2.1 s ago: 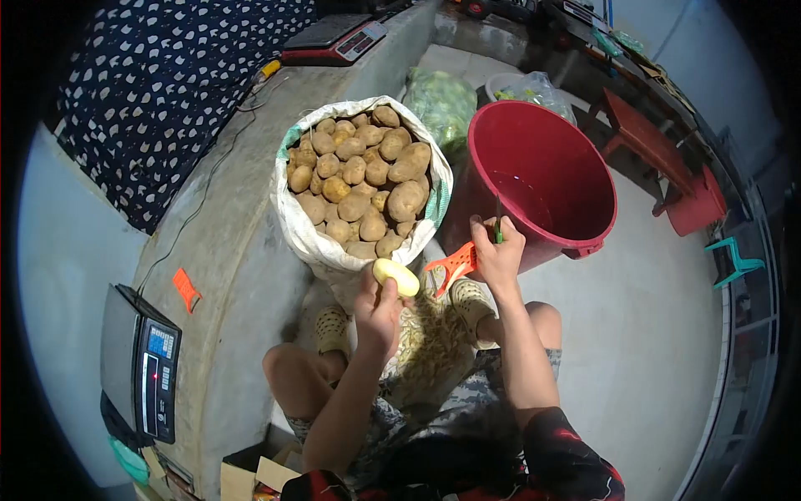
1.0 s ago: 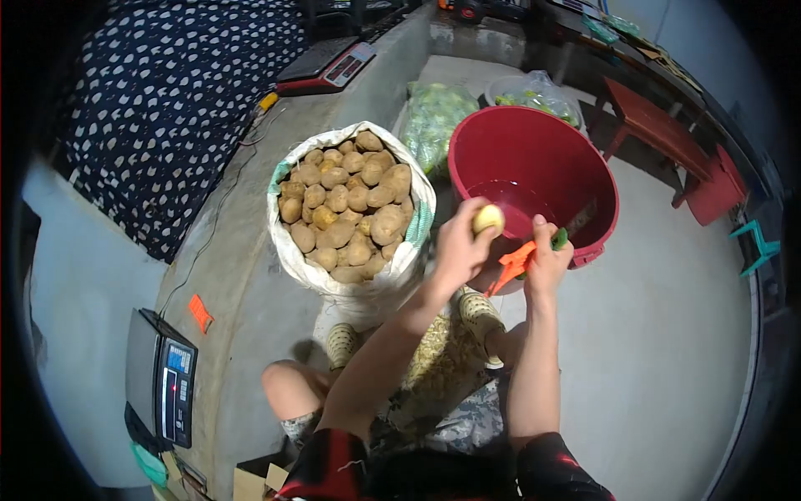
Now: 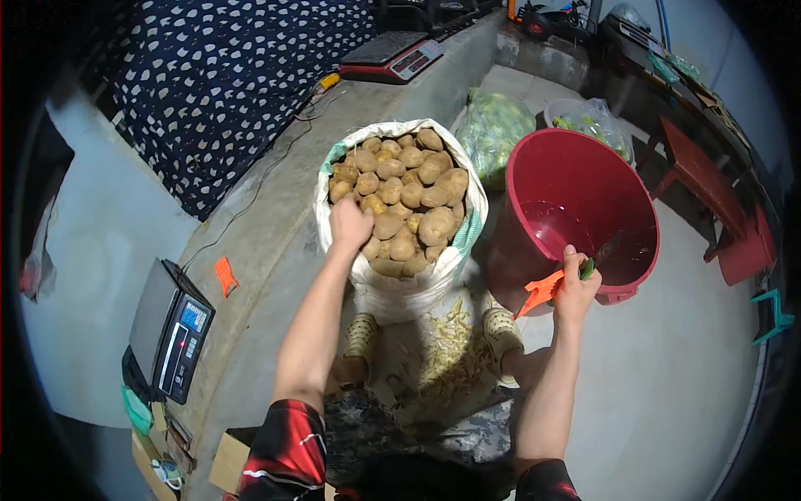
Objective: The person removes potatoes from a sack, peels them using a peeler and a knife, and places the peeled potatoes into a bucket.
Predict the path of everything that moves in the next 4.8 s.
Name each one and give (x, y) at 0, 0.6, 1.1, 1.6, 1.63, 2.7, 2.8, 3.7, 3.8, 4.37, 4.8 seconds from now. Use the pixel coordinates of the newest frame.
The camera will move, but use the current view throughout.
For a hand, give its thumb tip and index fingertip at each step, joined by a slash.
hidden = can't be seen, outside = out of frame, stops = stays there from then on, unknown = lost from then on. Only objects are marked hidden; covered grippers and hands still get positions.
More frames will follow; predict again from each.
yellowish potato: (373, 205) (380, 221) (389, 238) (396, 290) (397, 291) (399, 299) (397, 303) (400, 288) (405, 292) (410, 306) (406, 299)
orange peeler: (541, 292) (524, 292) (512, 297) (443, 340) (436, 345) (420, 341) (418, 343) (427, 342) (427, 341) (446, 323) (422, 347)
green-handled knife: (591, 264) (574, 261) (561, 260) (459, 295) (448, 301) (430, 312) (431, 316) (436, 304) (432, 306) (457, 276) (422, 313)
left hand: (368, 206)/(357, 202) (387, 206)/(363, 198) (385, 254)/(380, 220) (399, 310)/(390, 272) (402, 310)/(389, 272) (406, 319)/(392, 282) (406, 325)/(393, 284) (405, 305)/(388, 268) (412, 312)/(398, 275) (413, 323)/(404, 286) (412, 318)/(401, 282)
right hand: (571, 246)/(568, 277) (550, 247)/(547, 272) (537, 249)/(537, 273) (453, 299)/(461, 299) (447, 303)/(456, 304) (433, 307)/(445, 309) (433, 309)/(445, 311) (438, 309)/(450, 310) (439, 309)/(450, 310) (453, 294)/(464, 292) (431, 314)/(442, 313)

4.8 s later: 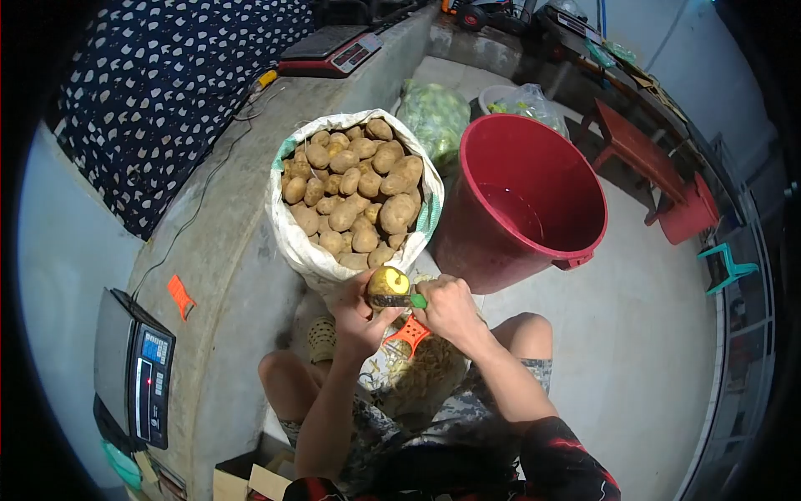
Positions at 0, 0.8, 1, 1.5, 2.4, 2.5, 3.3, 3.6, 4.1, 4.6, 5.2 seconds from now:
yellowish potato: (388, 288) (379, 284) (379, 287) (389, 295) (391, 296) (401, 301) (409, 309) (410, 313) (414, 310) (411, 312) (414, 321)
orange peeler: (409, 334) (419, 331) (409, 339) (421, 340) (432, 301) (432, 293) (443, 295) (445, 290) (442, 293) (449, 278) (453, 278)
green-handled knife: (403, 301) (418, 283) (406, 295) (419, 283) (457, 249) (458, 244) (466, 242) (469, 240) (470, 245) (474, 235) (475, 231)
left hand: (398, 305)/(382, 271) (383, 305)/(369, 265) (391, 309)/(372, 268) (391, 315)/(385, 278) (393, 311)/(389, 273) (404, 318)/(398, 278) (411, 336)/(405, 297) (408, 341)/(404, 303) (414, 332)/(401, 298) (398, 335)/(391, 301) (408, 346)/(400, 308)
right hand: (412, 299)/(422, 297) (420, 294)/(430, 291) (408, 305)/(420, 300) (417, 298)/(426, 300) (438, 252)/(449, 266) (440, 244)/(449, 262) (454, 236)/(459, 251) (453, 238)/(457, 254) (457, 238)/(461, 250) (463, 236)/(464, 253) (468, 231)/(474, 245)

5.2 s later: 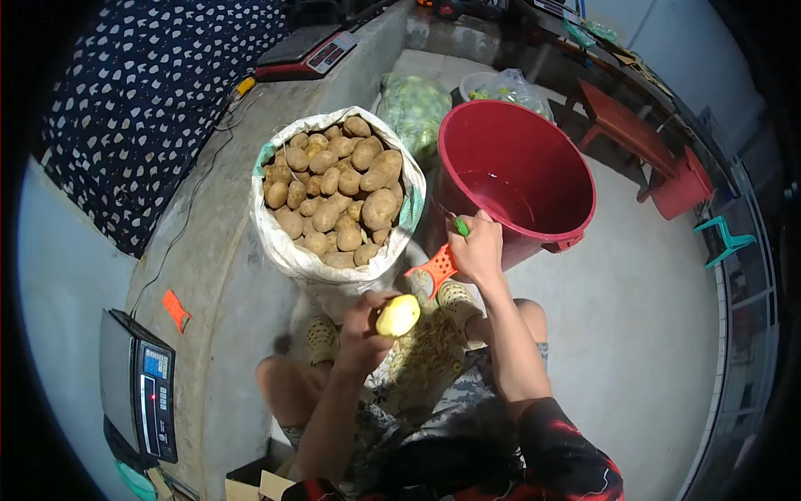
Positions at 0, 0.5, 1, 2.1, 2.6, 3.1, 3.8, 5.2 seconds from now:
orange peeler: (437, 269) (430, 281) (429, 275) (431, 294) (434, 287) (440, 281) (439, 275) (429, 292)
green-handled knife: (456, 220) (457, 228) (455, 228) (458, 239) (455, 233) (462, 224) (467, 220) (458, 237)
left hand: (394, 341)/(384, 303) (389, 332)/(376, 290) (386, 318)/(388, 286) (393, 335)/(392, 285) (400, 340)/(394, 289) (386, 338)/(388, 289) (390, 342)/(388, 290) (394, 335)/(394, 289)
right hand: (448, 220)/(456, 234) (444, 228)/(446, 242) (444, 228)/(453, 233) (438, 241)/(444, 245) (444, 233)/(453, 240) (445, 227)/(455, 242) (447, 226)/(453, 241) (437, 237)/(444, 246)

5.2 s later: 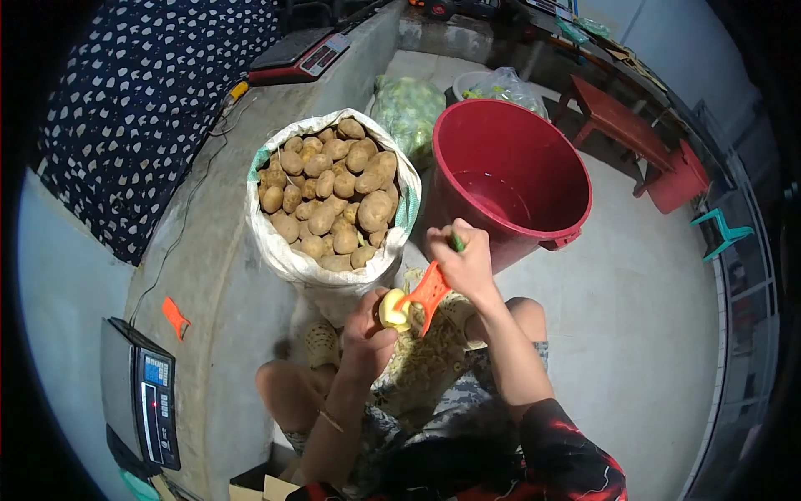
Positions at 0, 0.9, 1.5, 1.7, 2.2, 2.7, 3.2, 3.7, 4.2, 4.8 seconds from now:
orange peeler: (427, 293) (428, 294) (426, 295) (436, 272) (422, 298) (424, 300) (435, 274) (435, 279) (428, 297) (432, 286)
green-handled knife: (454, 237) (453, 232) (454, 237) (464, 217) (454, 243) (455, 246) (467, 217) (463, 227) (457, 238) (463, 222)
left hand: (392, 337)/(391, 290) (393, 334)/(387, 287) (391, 331)/(384, 284) (383, 335)/(381, 286) (399, 336)/(384, 292) (399, 340)/(379, 300) (382, 336)/(376, 301) (401, 343)/(398, 291) (397, 339)/(394, 289) (390, 341)/(386, 292)

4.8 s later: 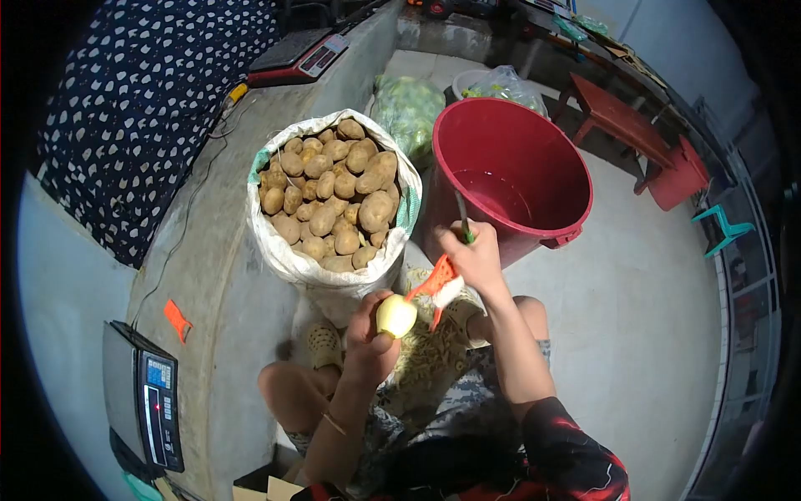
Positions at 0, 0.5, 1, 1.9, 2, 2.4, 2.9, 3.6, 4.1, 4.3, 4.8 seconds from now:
yellowish potato: (396, 316) (393, 314) (378, 309) (401, 326) (403, 326) (402, 325) (398, 318) (389, 311) (395, 303) (400, 335) (384, 326)
orange peeler: (434, 286) (436, 274) (441, 275) (432, 305) (441, 275) (441, 292) (439, 272) (425, 299) (431, 278) (417, 284) (408, 308)
green-handled knife: (464, 222) (467, 223) (472, 214) (454, 246) (465, 225) (464, 234) (467, 226) (460, 247) (470, 229) (449, 236) (436, 258)
left hand: (392, 341)/(388, 292) (384, 334)/(384, 292) (388, 320)/(383, 287) (419, 348)/(406, 304) (420, 349)/(408, 306) (416, 351)/(410, 305) (395, 339)/(401, 299) (394, 329)/(381, 289) (371, 303)/(377, 286) (377, 306)/(404, 307) (373, 300)/(384, 307)
right hand: (440, 236)/(449, 245) (447, 228)/(459, 235) (447, 225)/(458, 242) (434, 251)/(448, 250) (443, 236)/(457, 240) (441, 242)/(452, 247) (447, 227)/(459, 233) (433, 244)/(443, 251) (438, 228)/(445, 240) (429, 235)/(441, 247) (416, 254)/(424, 254)

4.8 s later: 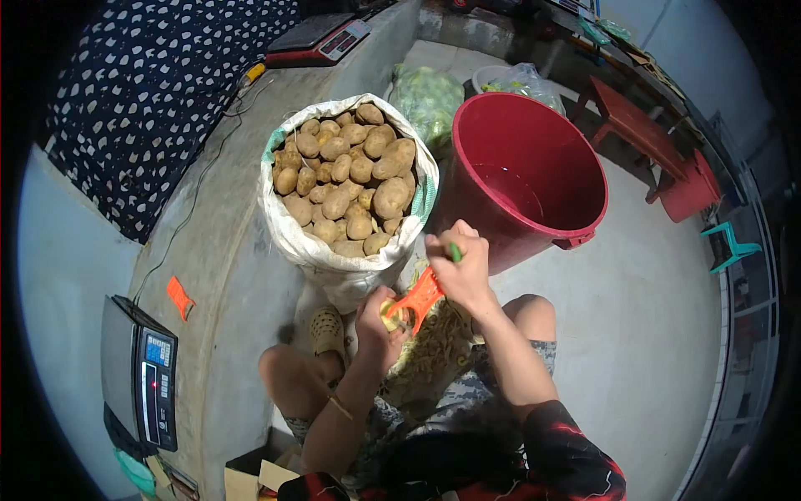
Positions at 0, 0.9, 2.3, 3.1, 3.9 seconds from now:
yellowish potato: (393, 314) (384, 303) (504, 203) hidden hidden
orange peeler: (419, 298) (441, 274) (535, 246) (536, 252) (518, 256)
green-handled knife: (452, 249) (481, 219) (572, 218) (576, 219) (558, 209)
left hand: (384, 288)/(395, 295) (373, 282)/(391, 286) (525, 198)/(506, 198) (430, 284)/(424, 269) (412, 293)/(405, 290)
right hand: (432, 244)/(440, 245) (452, 222)/(456, 239) (549, 202)/(549, 226) (555, 204)/(558, 229) (532, 203)/(533, 230)

